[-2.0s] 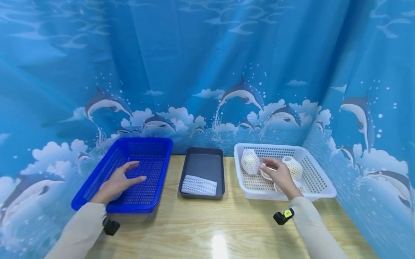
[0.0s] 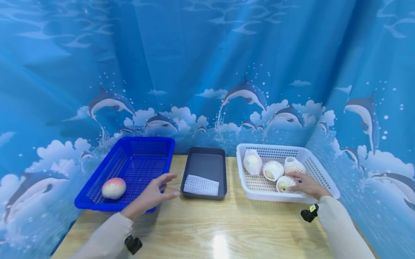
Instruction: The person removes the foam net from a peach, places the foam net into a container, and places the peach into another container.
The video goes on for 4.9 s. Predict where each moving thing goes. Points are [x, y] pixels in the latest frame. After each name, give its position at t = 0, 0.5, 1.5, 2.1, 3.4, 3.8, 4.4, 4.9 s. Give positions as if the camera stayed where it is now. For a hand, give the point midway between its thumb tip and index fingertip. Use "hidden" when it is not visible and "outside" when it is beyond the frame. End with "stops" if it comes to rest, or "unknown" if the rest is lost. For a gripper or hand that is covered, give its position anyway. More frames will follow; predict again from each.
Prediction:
pale yellow-pink peach: [286, 185] [286, 185] [284, 184] [285, 185] [277, 173] [268, 172] [251, 175] [233, 185]
white foam net sleeve: [288, 183] [288, 183] [286, 184] [287, 183] [279, 172] [270, 171] [254, 174] [234, 184]
right hand: [286, 182] [286, 184] [284, 184] [284, 184] [277, 170] [268, 169] [251, 173] [232, 183]

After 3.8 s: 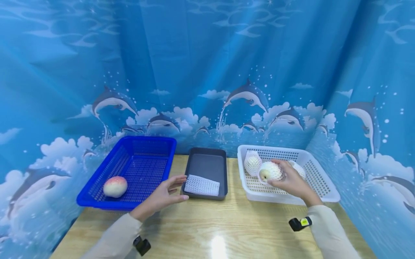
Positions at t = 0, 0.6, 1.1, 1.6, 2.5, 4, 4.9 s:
pale yellow-pink peach: [270, 173] [254, 175] [234, 185] [225, 191] [208, 205] stops
white foam net sleeve: [272, 172] [255, 175] [236, 185] [226, 191] [208, 205] [209, 207] [212, 208]
left hand: [187, 186] [188, 187] [189, 188] [191, 189] [193, 194] [193, 194] [193, 200]
right hand: [269, 171] [252, 173] [234, 184] [223, 191] [208, 205] [211, 206] [217, 204]

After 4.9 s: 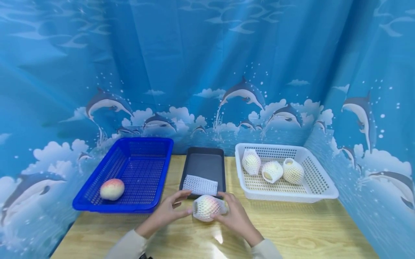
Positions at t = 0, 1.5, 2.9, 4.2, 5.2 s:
pale yellow-pink peach: [207, 208] [206, 209] [205, 207] [210, 203] [213, 190]
white foam net sleeve: [209, 208] [209, 209] [206, 207] [210, 203] [213, 190]
left hand: [191, 200] [184, 201] [192, 207] [193, 201] [199, 187]
right hand: [214, 204] [229, 203] [205, 207] [210, 204] [214, 190]

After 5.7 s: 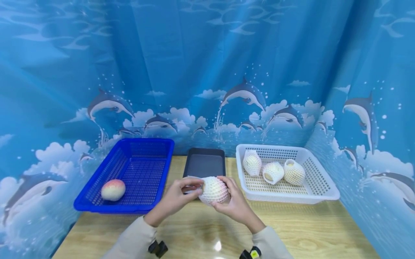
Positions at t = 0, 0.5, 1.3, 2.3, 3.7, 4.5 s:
pale yellow-pink peach: [213, 191] [214, 190] [210, 191] [206, 194] [195, 191] [178, 189]
left hand: [203, 187] [204, 190] [205, 191] [203, 193] [196, 190] [179, 187]
right hand: [214, 190] [214, 189] [213, 189] [214, 194] [219, 191] [224, 183]

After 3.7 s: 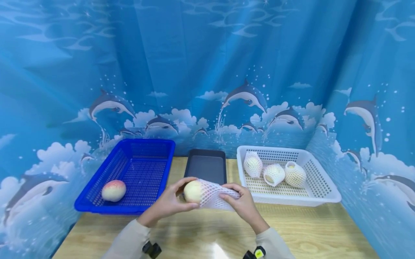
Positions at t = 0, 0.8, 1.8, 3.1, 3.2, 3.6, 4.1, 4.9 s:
pale yellow-pink peach: [196, 192] [179, 190] [157, 187] [133, 184] [133, 184] [133, 185] [134, 187] [137, 192]
white foam net sleeve: [217, 196] [219, 187] [213, 173] [211, 169] [211, 170] [208, 170] stops
left hand: [197, 191] [180, 188] [157, 184] [131, 183] [132, 183] [133, 184] [133, 187] [135, 191]
right hand: [220, 192] [225, 185] [220, 169] stops

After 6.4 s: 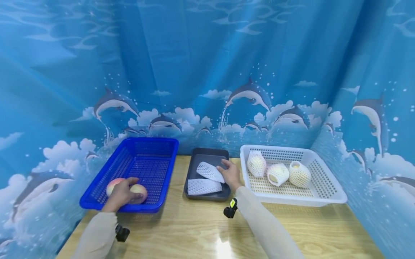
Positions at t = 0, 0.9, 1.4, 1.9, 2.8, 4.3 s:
left hand: [138, 188] [138, 177] [143, 172] [153, 171] [178, 179] [196, 200]
right hand: [219, 163] [231, 153] [251, 152] [277, 155] [307, 167] [303, 174]

